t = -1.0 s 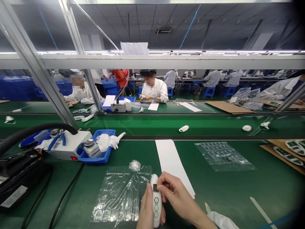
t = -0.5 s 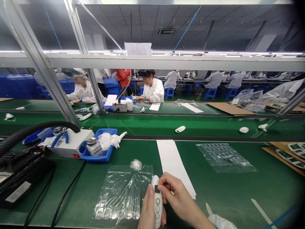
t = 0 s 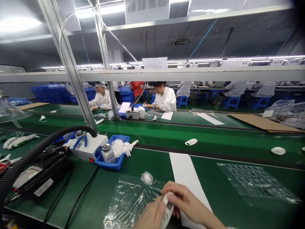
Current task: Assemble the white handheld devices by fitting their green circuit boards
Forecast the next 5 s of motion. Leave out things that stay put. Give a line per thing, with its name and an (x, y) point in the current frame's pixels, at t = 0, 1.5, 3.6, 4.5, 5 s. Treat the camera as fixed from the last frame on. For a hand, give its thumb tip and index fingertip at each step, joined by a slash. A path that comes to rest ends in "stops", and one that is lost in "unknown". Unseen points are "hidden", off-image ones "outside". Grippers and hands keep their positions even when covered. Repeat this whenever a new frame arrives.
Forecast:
white device body with green circuit board: (165, 211) (147, 182) hidden hidden hidden
white front cover with buttons: (167, 212) (151, 181) hidden hidden hidden
small clear display lens: hidden hidden (112, 215) outside outside
right hand: (167, 189)/(163, 192) (153, 181)/(155, 188) (115, 211)/(113, 218) (110, 220)/outside (108, 228)/outside

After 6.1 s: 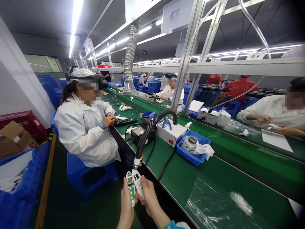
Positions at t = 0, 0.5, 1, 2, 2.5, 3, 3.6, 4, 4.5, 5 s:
white device body with green circuit board: (131, 188) (131, 193) (157, 207) hidden hidden outside outside outside outside outside
white front cover with buttons: (138, 184) (140, 189) (169, 213) hidden hidden outside outside outside outside outside
left hand: (128, 177)/(136, 188) (129, 183)/(138, 195) (161, 200)/(160, 197) unknown
right hand: (141, 173)/(136, 185) (144, 178)/(138, 193) (174, 216)/(163, 205) unknown

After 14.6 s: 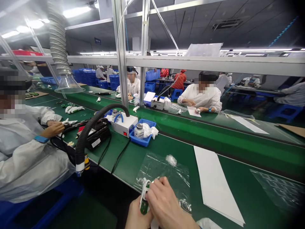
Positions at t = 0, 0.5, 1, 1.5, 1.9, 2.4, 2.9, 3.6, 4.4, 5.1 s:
white device body with green circuit board: (144, 197) (151, 202) (157, 207) (161, 208) (160, 206) (159, 208) (157, 208) (98, 207) (59, 211) (69, 199)
white front cover with buttons: (154, 222) (162, 218) (169, 214) (171, 218) (171, 217) (172, 217) (170, 216) (117, 196) (72, 197) (77, 192)
small clear display lens: hidden (185, 206) (185, 206) (186, 208) (193, 203) (174, 202) (171, 201) hidden hidden hidden
right hand: (148, 198)/(151, 211) (169, 156)/(173, 163) (190, 203)/(192, 211) (191, 207)/(190, 213) (198, 204)/(198, 212) (177, 199)/(180, 209) (173, 202)/(179, 208) (113, 190)/(111, 196) (75, 182)/(71, 202) (81, 182)/(81, 198)

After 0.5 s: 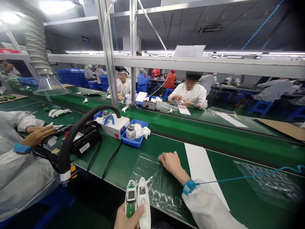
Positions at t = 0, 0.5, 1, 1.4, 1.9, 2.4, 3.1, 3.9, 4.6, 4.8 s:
white device body with green circuit board: (143, 204) (150, 207) (154, 207) (153, 206) (152, 208) (150, 208) (87, 218) outside (53, 214) (52, 212)
white front cover with buttons: (155, 218) (162, 213) (164, 216) (164, 216) (165, 215) (163, 215) (107, 203) (57, 211) (62, 204) (64, 199)
small clear display lens: (177, 202) (177, 202) (177, 204) (183, 199) (165, 200) (163, 199) hidden hidden hidden hidden
right hand: (161, 155)/(165, 161) (181, 199)/(183, 206) (182, 203)/(181, 208) (188, 199)/(188, 206) (169, 196)/(171, 207) (164, 200)/(170, 205) (103, 197)/(102, 203) (60, 194)/(55, 217) (67, 193)/(67, 210) (66, 198)/(63, 194)

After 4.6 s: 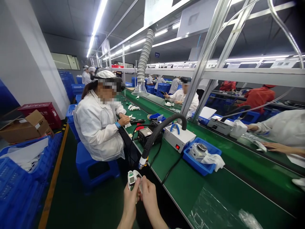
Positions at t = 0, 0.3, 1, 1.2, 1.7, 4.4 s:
white device body with green circuit board: (132, 183) (131, 180) (131, 175) (131, 176) (131, 176) (156, 200)
white front cover with buttons: (138, 181) (139, 177) (139, 181) (139, 182) (139, 183) (171, 210)
white wiping cloth: (214, 160) (214, 160) (214, 160) (214, 160) (214, 160) (207, 163)
right hand: (143, 175)/(139, 188) (142, 178)/(138, 173) (142, 173)/(135, 182) (142, 174)/(136, 183) (143, 175)/(137, 183) (204, 163)/(197, 161)

